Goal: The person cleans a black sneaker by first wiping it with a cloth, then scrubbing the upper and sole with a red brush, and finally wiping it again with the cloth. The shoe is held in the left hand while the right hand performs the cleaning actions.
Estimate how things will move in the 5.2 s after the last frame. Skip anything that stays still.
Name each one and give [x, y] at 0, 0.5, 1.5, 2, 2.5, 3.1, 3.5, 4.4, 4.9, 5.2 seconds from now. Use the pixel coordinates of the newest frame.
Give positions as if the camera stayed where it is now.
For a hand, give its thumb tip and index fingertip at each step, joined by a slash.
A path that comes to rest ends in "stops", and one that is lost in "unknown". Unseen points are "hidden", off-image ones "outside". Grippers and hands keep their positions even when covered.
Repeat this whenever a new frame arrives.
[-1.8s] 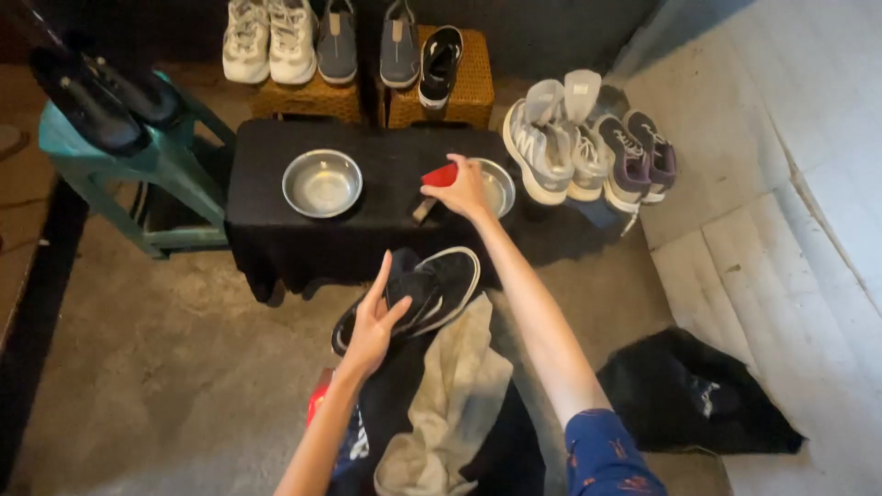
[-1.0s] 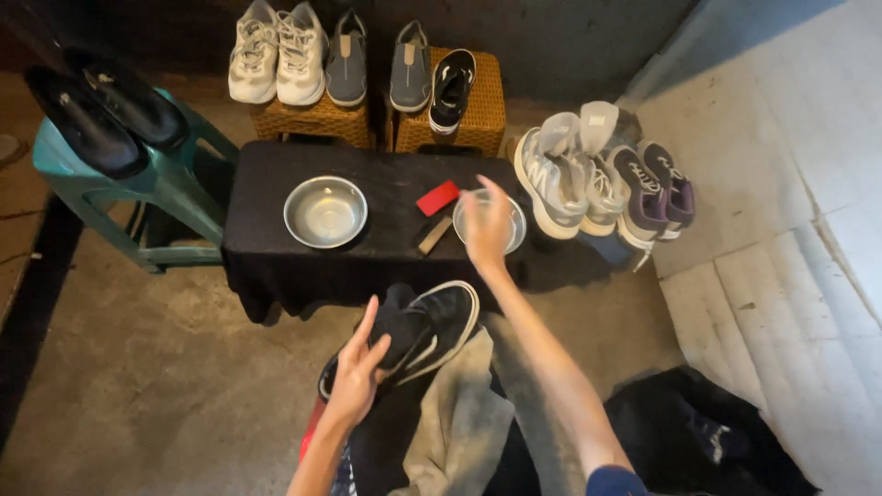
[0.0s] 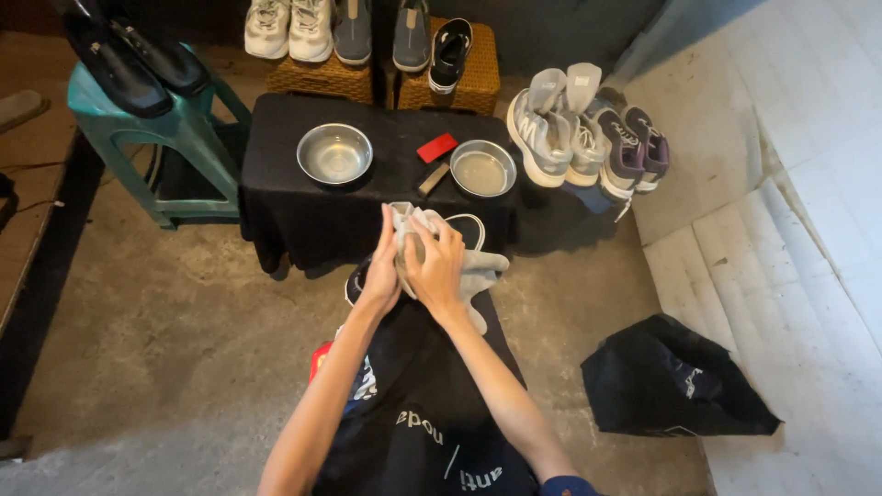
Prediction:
black sneaker with white stripe: [413, 256] [409, 265] [415, 270] [412, 274] [413, 278] [419, 268] [413, 273] stops
beige cloth: [444, 259] [443, 239] [437, 260] [436, 262] [443, 260] [460, 256] [446, 269] [441, 264] stops
left hand: [396, 234]/[382, 207] [396, 236]/[379, 208] [408, 258]/[390, 216] [405, 251]/[387, 211] [405, 251]/[388, 215] [409, 230]/[392, 198] [399, 232]/[384, 202] stops
right hand: [406, 237]/[413, 220] [457, 217]/[468, 212] [403, 255]/[423, 243] [419, 246]/[431, 247] [427, 238]/[434, 226] [464, 238]/[472, 211] [427, 255]/[433, 250] [425, 240]/[438, 233] [420, 229]/[430, 202] [426, 241]/[428, 228]

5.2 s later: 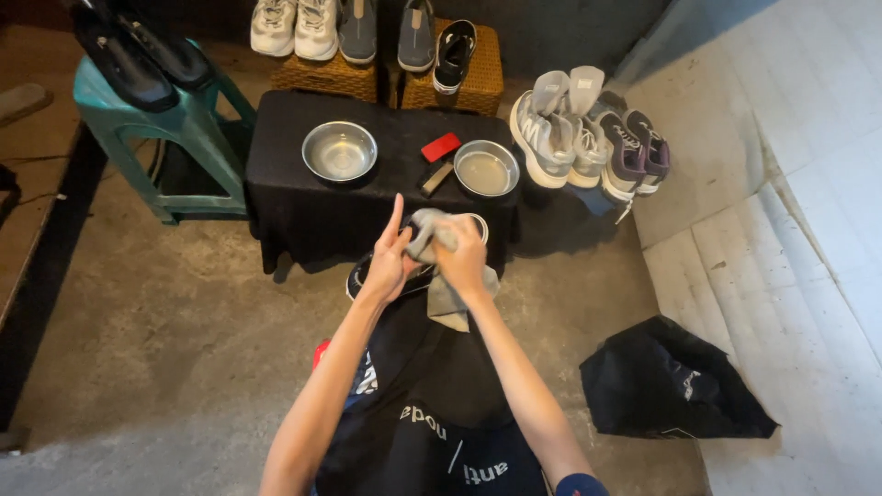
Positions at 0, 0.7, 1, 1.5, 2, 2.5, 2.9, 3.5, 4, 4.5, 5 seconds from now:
black sneaker with white stripe: [418, 267] [420, 261] [422, 258] [416, 261] [418, 256] [416, 264] [419, 260] [429, 258] stops
beige cloth: [442, 259] [448, 268] [451, 266] [447, 266] [450, 273] [461, 283] [449, 291] [477, 246] [427, 354] [449, 349] [449, 349]
right hand: [432, 237]/[434, 224] [428, 256]/[441, 249] [438, 242]/[448, 243] [408, 253]/[406, 247] [434, 251]/[434, 255] [476, 256]/[479, 242] [443, 271]/[441, 264] [459, 241]/[458, 226] [431, 370]/[406, 340] [790, 420]/[570, 351] unknown

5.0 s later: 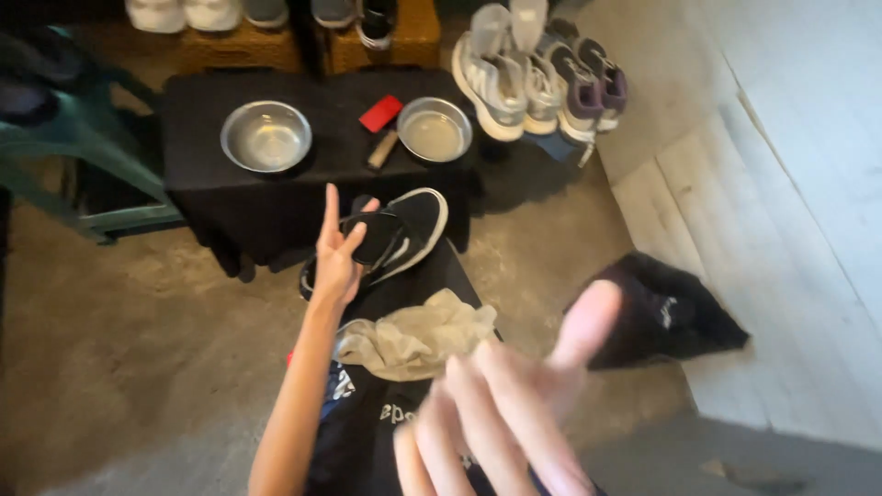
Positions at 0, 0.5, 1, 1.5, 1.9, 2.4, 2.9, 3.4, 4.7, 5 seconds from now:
black sneaker with white stripe: [386, 244] [399, 233] [389, 214] [372, 229] [387, 216] [398, 224] [400, 223] [394, 235] [389, 223] [390, 203]
left hand: [362, 226]/[327, 189] [354, 211]/[325, 183] [401, 228]/[382, 177] [387, 238]/[382, 207] [402, 260]/[432, 249] [399, 280]/[426, 265] [398, 270]/[422, 256] [364, 192]/[334, 159] [378, 201]/[350, 128] [397, 232]/[364, 133]

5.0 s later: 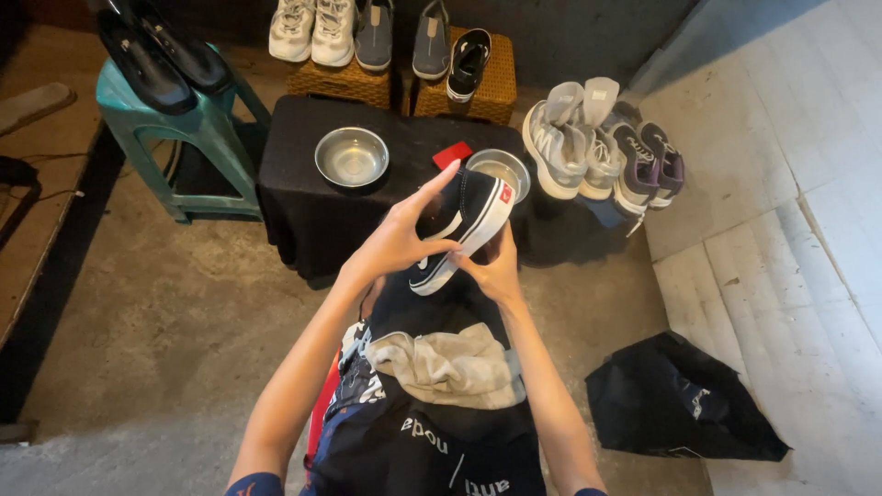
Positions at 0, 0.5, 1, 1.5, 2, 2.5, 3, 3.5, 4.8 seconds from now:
black sneaker with white stripe: [458, 227] [456, 229] [459, 225] [457, 237] [451, 232] [424, 264] [433, 249] [430, 244] [431, 259]
red brush: [452, 154] [452, 154] [452, 154] [452, 154] [452, 154] [452, 154] [451, 146] [450, 127] [504, 158]
left hand: [462, 252]/[454, 164] [460, 242]/[445, 154] [439, 207]/[439, 157] [442, 235]/[442, 173] [452, 229]/[449, 170] [435, 223]/[435, 195] [438, 235]/[441, 196] [434, 216]/[442, 185] [443, 233]/[453, 199]
right hand: [447, 262]/[484, 208] [447, 261]/[485, 204] [428, 262]/[516, 192] [463, 225]/[528, 167] [557, 146]/[535, 139] [448, 195]/[464, 180] [432, 166]/[453, 141] [435, 152]/[458, 123] [481, 173]/[516, 150]

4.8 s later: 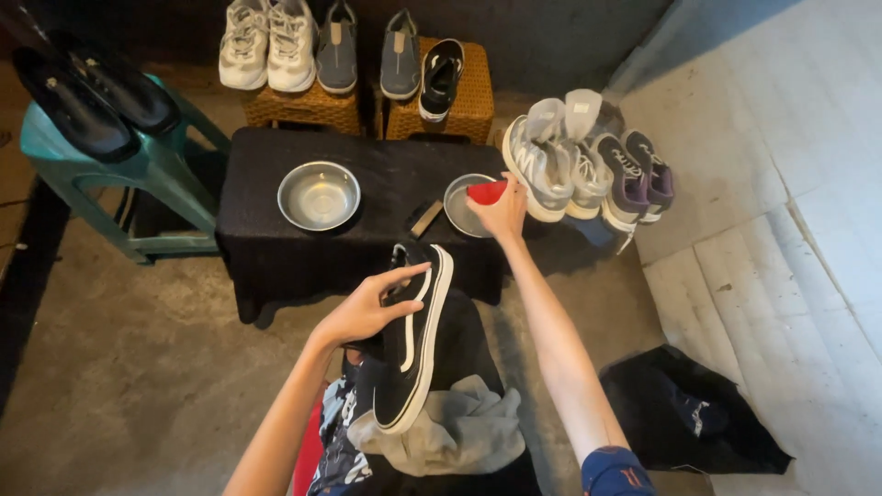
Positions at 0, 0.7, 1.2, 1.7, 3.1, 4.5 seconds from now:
black sneaker with white stripe: [409, 333] [412, 332] [409, 335] [400, 353] stops
red brush: [487, 193] [491, 200] [465, 283] [422, 335] [428, 318] [408, 362]
left hand: [422, 304]/[430, 260] [419, 315]/[430, 263] [406, 323]/[401, 254] [408, 332]/[399, 260] [400, 348]/[405, 261] [397, 337]/[402, 269]
right hand: [463, 205]/[498, 177] [472, 215]/[502, 187] [453, 308]/[464, 242] [424, 337]/[419, 264] [407, 329]/[435, 265] [416, 368]/[401, 308]

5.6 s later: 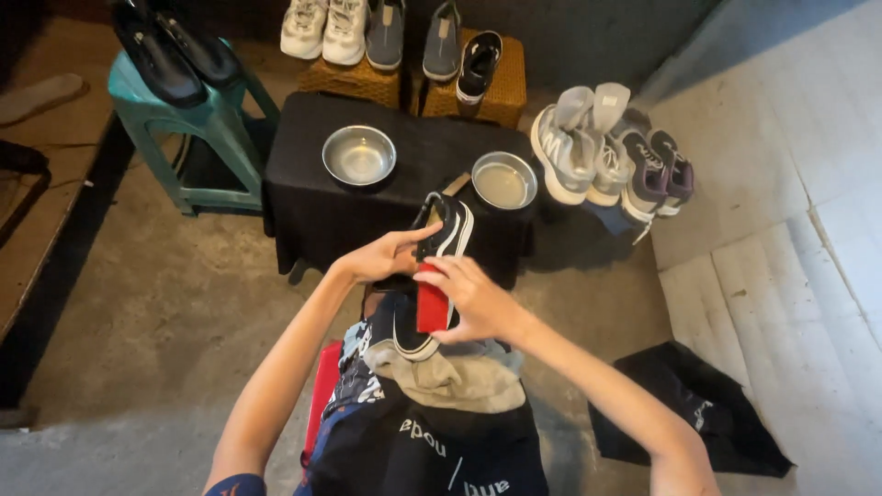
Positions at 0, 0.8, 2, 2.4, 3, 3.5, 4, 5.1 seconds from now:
red brush: [431, 299] [454, 237] [452, 236] [461, 200] [459, 221] [469, 206] [447, 276] [447, 278]
right hand: [432, 327]/[419, 265] [436, 285]/[448, 224] [454, 262]/[443, 196] [459, 243]/[452, 179] [463, 260]/[454, 199] [461, 247]/[464, 188] [450, 309]/[453, 253] [448, 314]/[455, 268]

